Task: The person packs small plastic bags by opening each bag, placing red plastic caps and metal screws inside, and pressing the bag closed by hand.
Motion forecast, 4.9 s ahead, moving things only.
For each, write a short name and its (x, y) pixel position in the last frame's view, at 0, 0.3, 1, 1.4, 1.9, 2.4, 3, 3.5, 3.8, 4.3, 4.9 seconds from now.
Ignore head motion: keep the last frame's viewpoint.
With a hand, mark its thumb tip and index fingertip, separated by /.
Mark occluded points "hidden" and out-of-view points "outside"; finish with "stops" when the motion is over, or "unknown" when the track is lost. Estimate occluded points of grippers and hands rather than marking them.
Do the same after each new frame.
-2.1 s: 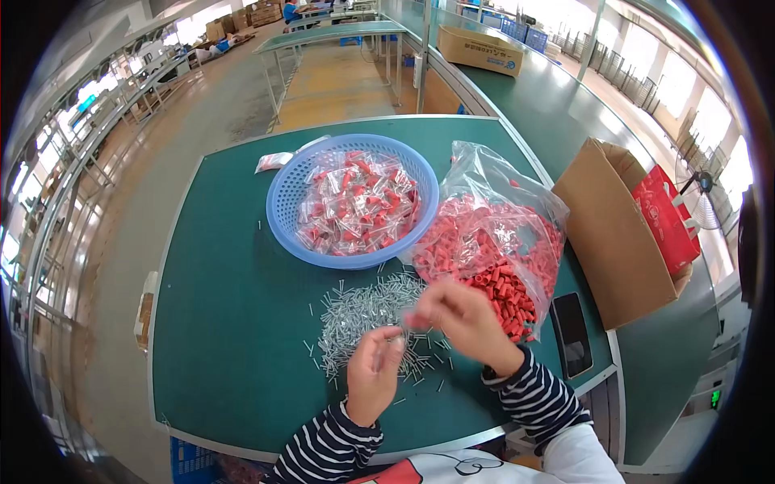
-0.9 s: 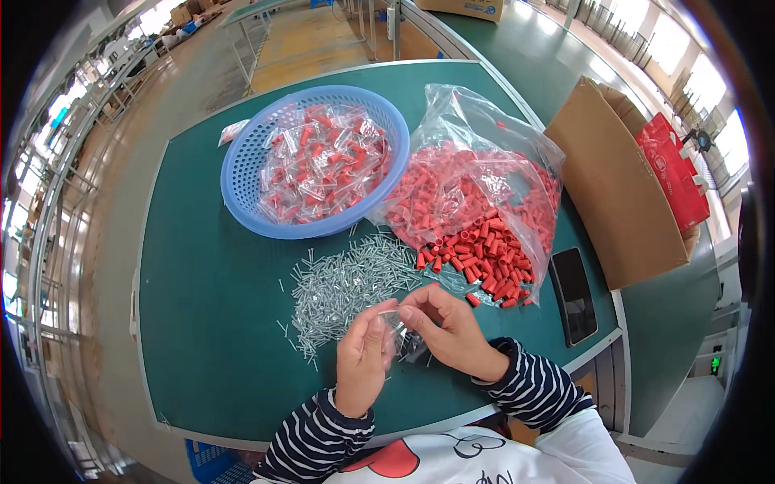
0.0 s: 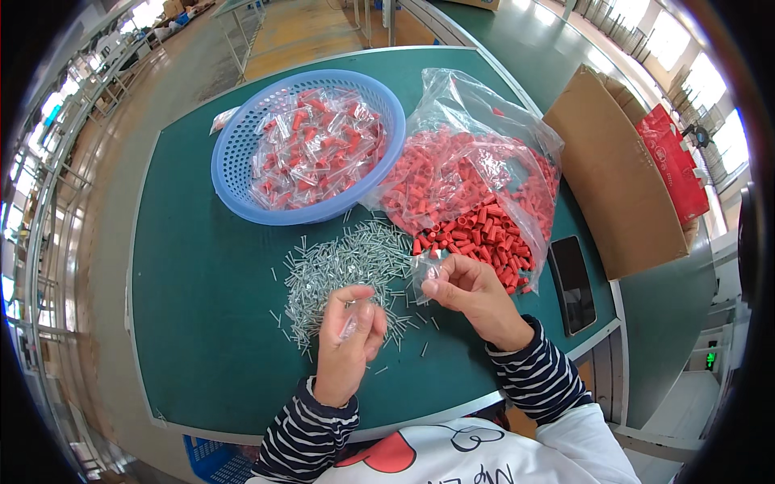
bunch of small clear plastic bags: (350, 324) (369, 352) (357, 346) (351, 349) (373, 347) (357, 337) (366, 342) (365, 342) (371, 343) (353, 337) (362, 340)
small clear zip bag: (427, 273) (418, 283) (403, 312) (397, 322) (397, 322) (392, 321) (393, 312) (393, 318) (390, 323) (373, 319) (384, 325)
left hand: (367, 306)/(366, 307) (398, 322)/(398, 306) (393, 327)/(384, 324) (395, 332)/(375, 333) (404, 332)/(393, 327) (378, 321)/(373, 322) (393, 331)/(387, 314) (385, 328)/(382, 310) (395, 335)/(392, 299) (387, 327)/(372, 301) (396, 330)/(383, 308)
right hand: (427, 285)/(433, 287) (426, 275)/(433, 297) (420, 311)/(405, 296) (411, 323)/(398, 311) (409, 328)/(406, 322) (406, 329)/(405, 320) (411, 330)/(404, 318) (419, 329)/(409, 316) (419, 337)/(408, 324) (446, 313)/(452, 305) (442, 305)/(432, 298)

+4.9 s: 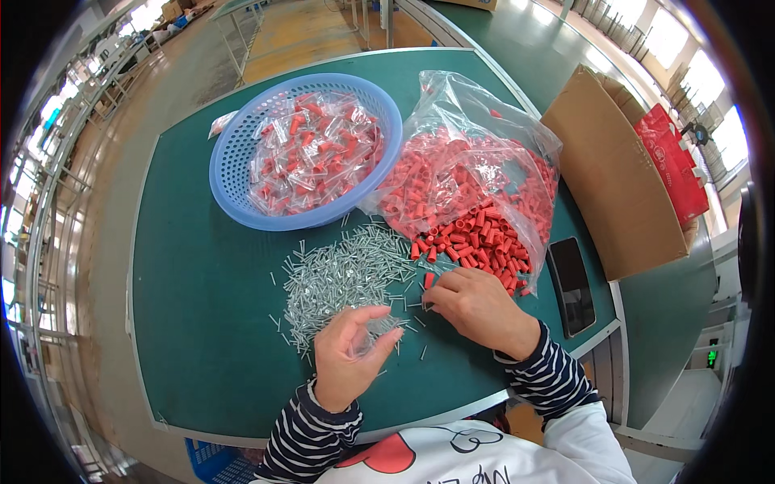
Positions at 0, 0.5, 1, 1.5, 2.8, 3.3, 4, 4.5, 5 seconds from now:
bunch of small clear plastic bags: (360, 344) (364, 342) (371, 344) (378, 342) (378, 338) (381, 340) (363, 341) (355, 345) (365, 346)
small clear zip bag: (381, 329) (386, 327) (389, 331) (400, 330) (398, 323) (400, 325) (390, 330) (399, 319) (400, 322)
red plastic cap: (429, 281) (429, 281) (429, 281) (428, 283) (436, 274) (417, 320) hidden hidden hidden
small metal screws: hidden (422, 290) (404, 324) hidden hidden hidden hidden hidden hidden
left hand: (394, 333)/(381, 312) (400, 333)/(387, 309) (408, 334)/(397, 309) (411, 336)/(402, 311) (415, 333)/(402, 309) (416, 336)/(404, 311) (410, 333)/(380, 336) (390, 327)/(388, 320) (395, 329)/(393, 323)
right hand: (440, 309)/(430, 301) (431, 306)/(433, 298) (408, 338)/(403, 322) (438, 291)/(430, 276) (441, 282)/(430, 269) (423, 327)/(416, 313) (410, 336)/(397, 324) (413, 320)/(407, 313) (411, 320)/(409, 320)

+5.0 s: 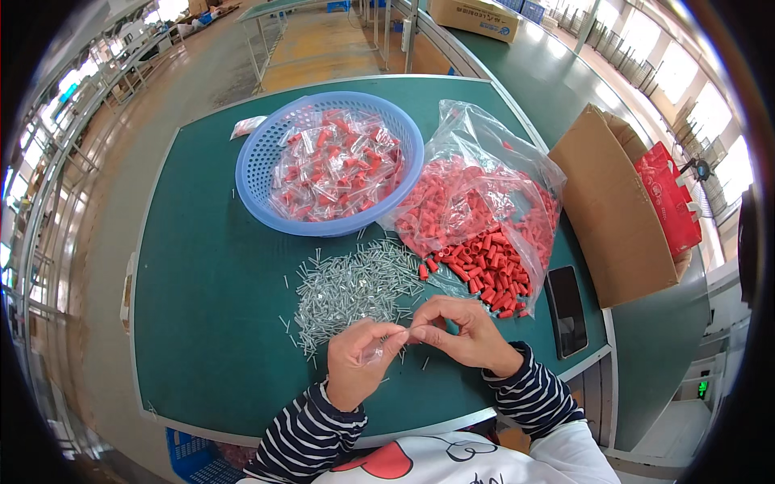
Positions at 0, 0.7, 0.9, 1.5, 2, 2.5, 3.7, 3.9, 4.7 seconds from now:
bunch of small clear plastic bags: (372, 353) (376, 340) (377, 342) (379, 350) (361, 349) (367, 355) (356, 344) (359, 346) (378, 351)
small clear zip bag: hidden (378, 336) (396, 327) (416, 332) (414, 333) (397, 322) (394, 330) (391, 333) (397, 327)
left hand: (401, 339)/(400, 334) (405, 339)/(398, 306) (404, 338)/(401, 317) (402, 339)/(399, 332) (400, 335)/(397, 327) (395, 340)/(388, 339) (384, 334)/(384, 335) (385, 336)/(383, 338) (402, 344)/(397, 311)
right hand: (418, 331)/(416, 331) (393, 358)/(382, 346) (406, 334)/(402, 322) (407, 341)/(405, 323) (413, 323)/(408, 320) (411, 336)/(408, 327) (410, 341)/(408, 329) (409, 347)/(400, 332) (422, 343)/(410, 330)

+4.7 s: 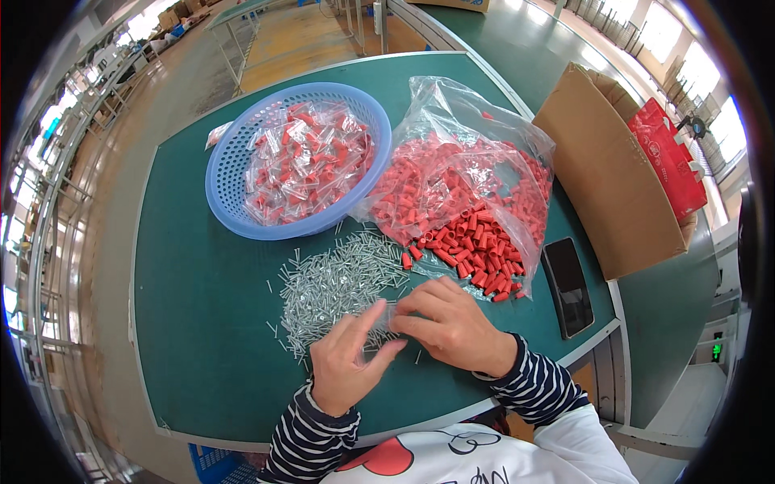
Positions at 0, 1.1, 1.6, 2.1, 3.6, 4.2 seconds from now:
bunch of small clear plastic bags: (366, 348) (337, 346) (346, 345) (366, 347) (373, 345) (374, 343)
small clear zip bag: (383, 322) (357, 327) (366, 325) (385, 330) (390, 330) (393, 326)
red plastic cap: (407, 260) (407, 260) (407, 260) (407, 260) (417, 268) (409, 317)
left hand: (391, 339)/(381, 306) (372, 329)/(353, 307) (380, 331)/(361, 309) (400, 338)/(384, 314) stops
right hand: (412, 336)/(395, 324) (401, 334)/(400, 325) (411, 319)/(412, 312) (412, 318)/(410, 308) (420, 277)/(413, 266) (408, 333)/(392, 308)

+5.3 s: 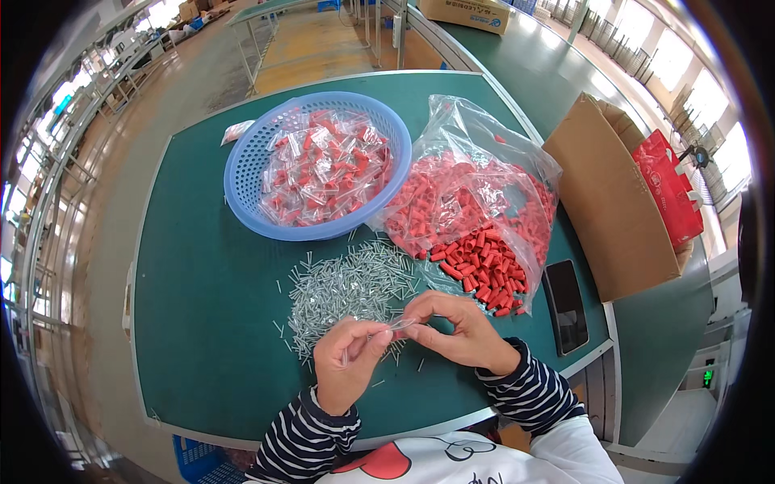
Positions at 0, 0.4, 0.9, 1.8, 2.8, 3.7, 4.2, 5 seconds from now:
bunch of small clear plastic bags: (352, 352) (352, 353) (361, 349) hidden (379, 336) (353, 352) (354, 362) (350, 349)
left hand: (390, 336)/(383, 328) (389, 337)/(384, 331) (395, 335)/(394, 326) (392, 333)/(390, 303) (370, 329)/(383, 324) (387, 337)/(384, 325) (383, 340)/(373, 342) (371, 338)/(368, 336)
right hand: (410, 336)/(406, 328) (409, 335)/(407, 331) (404, 330)/(400, 328) (396, 345)/(387, 329) (402, 326)/(395, 316) (395, 332)/(390, 320) (397, 336)/(392, 328) (396, 346)/(397, 337)

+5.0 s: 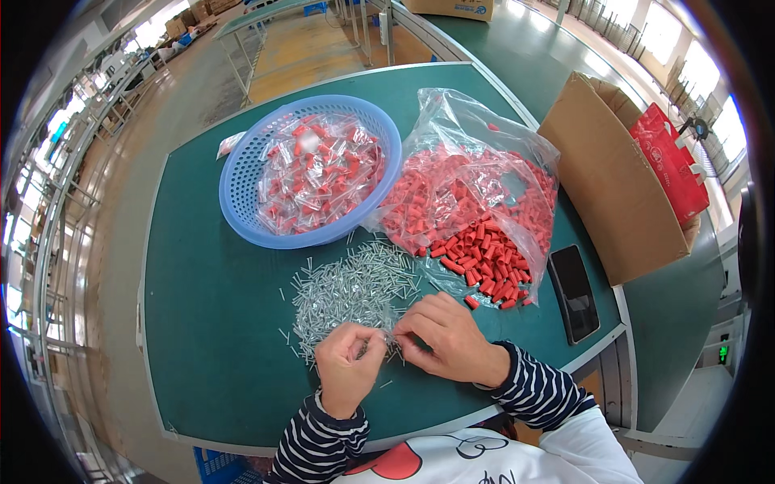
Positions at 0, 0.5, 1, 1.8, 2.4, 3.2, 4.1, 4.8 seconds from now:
bunch of small clear plastic bags: (357, 351) (369, 357) (366, 352) (384, 358) (395, 360) (388, 351) (388, 352) (396, 356)
small clear zip bag: (389, 335) (391, 339) (396, 332) (399, 342) (411, 347) (407, 338) (403, 340) (411, 341)
small metal screw: hidden hidden hidden hidden hidden (420, 299) (415, 334) hidden
left hand: (377, 339)/(374, 337) (385, 343)/(382, 343) (386, 342)/(380, 321) (412, 349)/(401, 325) (425, 354)/(414, 331) (417, 347)/(407, 323) stops
right hand: (401, 345)/(402, 337) (403, 352)/(394, 340) (416, 343)/(405, 335) (421, 353)/(407, 341) (422, 291)/(424, 287) (431, 304)/(426, 295) (416, 344)/(413, 333) (431, 354)/(431, 343)

